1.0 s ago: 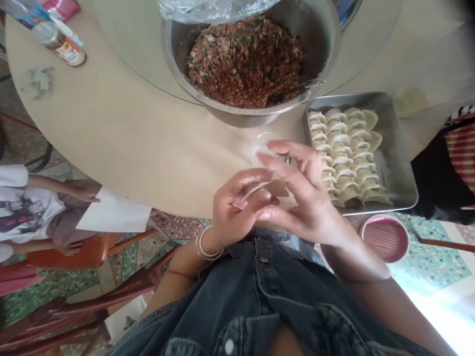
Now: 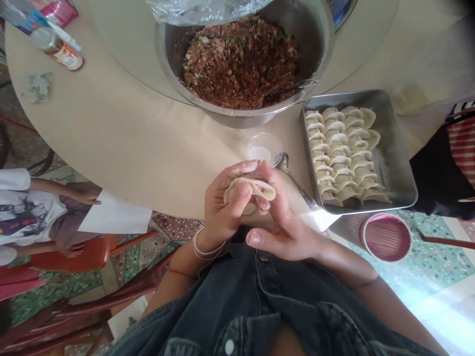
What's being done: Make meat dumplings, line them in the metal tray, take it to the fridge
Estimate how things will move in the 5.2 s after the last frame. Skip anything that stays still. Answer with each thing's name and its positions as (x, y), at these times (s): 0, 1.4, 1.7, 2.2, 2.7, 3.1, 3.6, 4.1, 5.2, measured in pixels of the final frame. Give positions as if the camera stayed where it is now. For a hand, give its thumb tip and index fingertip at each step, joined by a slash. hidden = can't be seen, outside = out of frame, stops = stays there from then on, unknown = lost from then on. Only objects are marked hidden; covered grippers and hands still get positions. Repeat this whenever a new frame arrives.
pale crescent dumpling: (251, 190) (336, 211) (374, 215) (408, 156) (373, 158) stops
dumpling wrapper / dumpling: hidden (252, 193) (252, 193) (252, 193) (252, 193) (248, 197) (245, 203) (224, 174) (225, 161)
long metal filling spoon: (298, 87) (298, 87) (298, 87) (298, 87) (298, 87) (298, 87) (298, 87) (296, 18) (278, 53)
right hand: (245, 242)/(261, 165) (300, 211)/(311, 193) (326, 212)/(326, 208) (379, 152)/(383, 148) unknown

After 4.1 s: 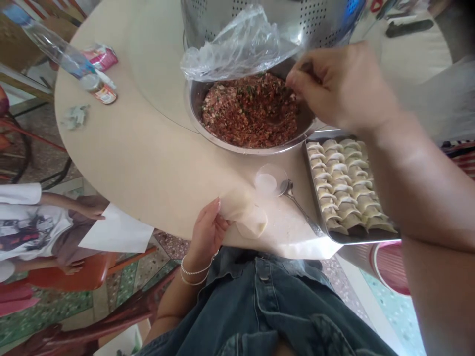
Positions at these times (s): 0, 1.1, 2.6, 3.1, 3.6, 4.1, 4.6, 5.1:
dumpling wrapper / dumpling: (237, 205) (240, 196) (241, 192) (237, 194) (258, 217) (232, 212) (242, 208) (253, 215)
long metal filling spoon: (298, 83) (285, 108) (291, 195) (298, 159) (305, 129) (301, 135) stops
left hand: (222, 197)/(229, 201) (219, 194)/(228, 192) (221, 182)/(243, 172) (221, 185)/(244, 175) (242, 201)/(260, 200) (218, 205)/(227, 199) (225, 200)/(241, 191) (239, 201)/(259, 197)
right hand: (284, 84)/(285, 98) (289, 88)/(286, 104) (328, 225)/(321, 232) unknown

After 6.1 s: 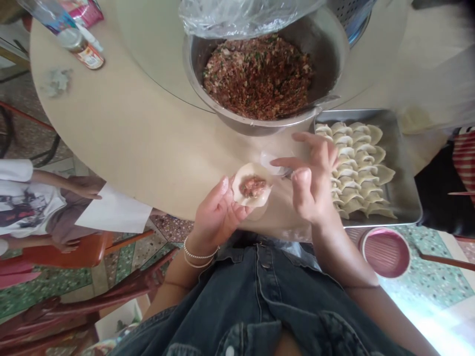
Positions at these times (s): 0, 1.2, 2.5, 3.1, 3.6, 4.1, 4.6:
dumpling wrapper / dumpling: (252, 186) (255, 187) (263, 196) (265, 204) (268, 182) (278, 195) (272, 187)
left hand: (228, 174)/(254, 170) (222, 174)/(257, 174) (233, 178)/(271, 180) (253, 192)/(286, 189) (242, 180)/(266, 161) (258, 201)/(276, 184) (286, 224)/(262, 167)
right hand: (289, 175)/(267, 166) (268, 232)/(250, 202) (271, 210)/(266, 222) (271, 204)/(276, 186) (282, 183)/(281, 176) (275, 194)/(279, 183) (275, 190)/(278, 176)

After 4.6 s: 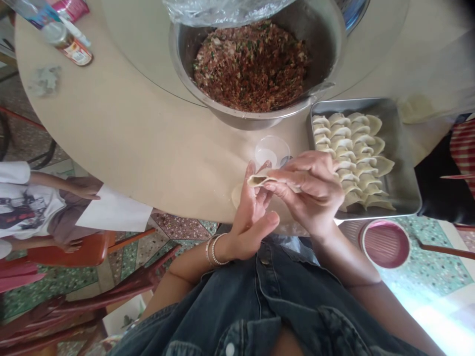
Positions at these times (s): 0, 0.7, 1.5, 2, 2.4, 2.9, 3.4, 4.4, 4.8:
dumpling wrapper / dumpling: (266, 182) (272, 193) (260, 203) (266, 191) (262, 195) (265, 194) (274, 191) (302, 216) (310, 213)
left hand: (280, 219)/(256, 162) (276, 216)/(272, 174) (276, 203)/(282, 185) (258, 192)/(262, 184) (266, 193)/(257, 165) (259, 190)/(268, 190) (266, 199)/(270, 168) (293, 190)/(330, 200) (288, 185)/(331, 195)
right hand: (269, 185)/(270, 170) (270, 193)/(273, 170) (263, 212)/(258, 188) (254, 265)/(269, 172) (249, 238)/(260, 178) (245, 246)/(283, 177) (285, 197)/(278, 187) (292, 228)/(285, 231) (295, 226)/(292, 215)

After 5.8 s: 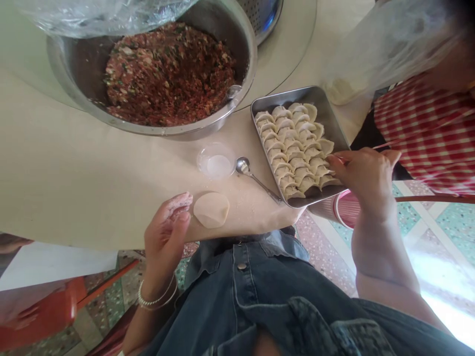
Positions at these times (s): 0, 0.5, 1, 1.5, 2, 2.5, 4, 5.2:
round dumpling wrapper: (212, 210) (212, 210) (212, 210) (211, 212) (203, 227) (159, 217) (149, 200) (134, 201)
long metal filling spoon: (233, 92) (233, 92) (233, 92) (233, 92) (233, 92) (233, 92) (198, 72) (202, 62)
left hand: (187, 211)/(186, 196) (207, 208)/(205, 195) (202, 206)/(204, 200) (201, 204)/(203, 203) (213, 224)/(217, 209) (168, 208)/(184, 196) (135, 193)/(158, 175) (139, 190)/(162, 177)
right hand: (325, 159)/(333, 158) (229, 218)/(223, 204) (218, 204)/(217, 198) (219, 204)/(214, 194) (221, 229)/(215, 228) (260, 154)/(261, 104) (191, 58)/(201, 73) (204, 8)/(208, 36)

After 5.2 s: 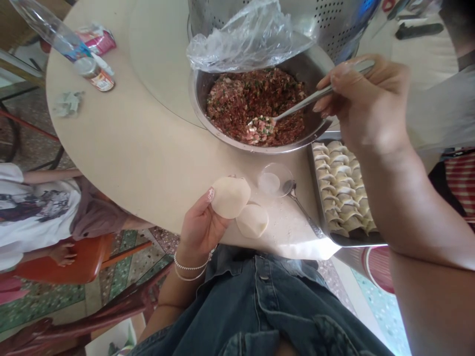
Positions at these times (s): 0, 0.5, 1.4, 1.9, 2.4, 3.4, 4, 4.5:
round dumpling wrapper: (230, 197) (232, 197) (251, 199) (248, 198) (253, 204) (244, 200) (247, 202) (251, 206)
long metal filling spoon: (304, 103) (314, 93) (280, 216) (300, 212) (323, 130) (309, 132) stops
left hand: (213, 186)/(232, 181) (212, 187)/(230, 173) (227, 182)/(244, 179) (226, 185)/(251, 171) (230, 190)/(257, 185) (224, 189)/(246, 176) (226, 191)/(248, 181) (229, 191)/(262, 182)
right hand: (327, 71)/(318, 87) (360, 57)/(340, 75) (302, 243)/(290, 241) (330, 251)/(335, 252) (341, 156)/(335, 139) (267, 256)/(260, 197) (275, 213)/(270, 182) (272, 237)/(257, 190)

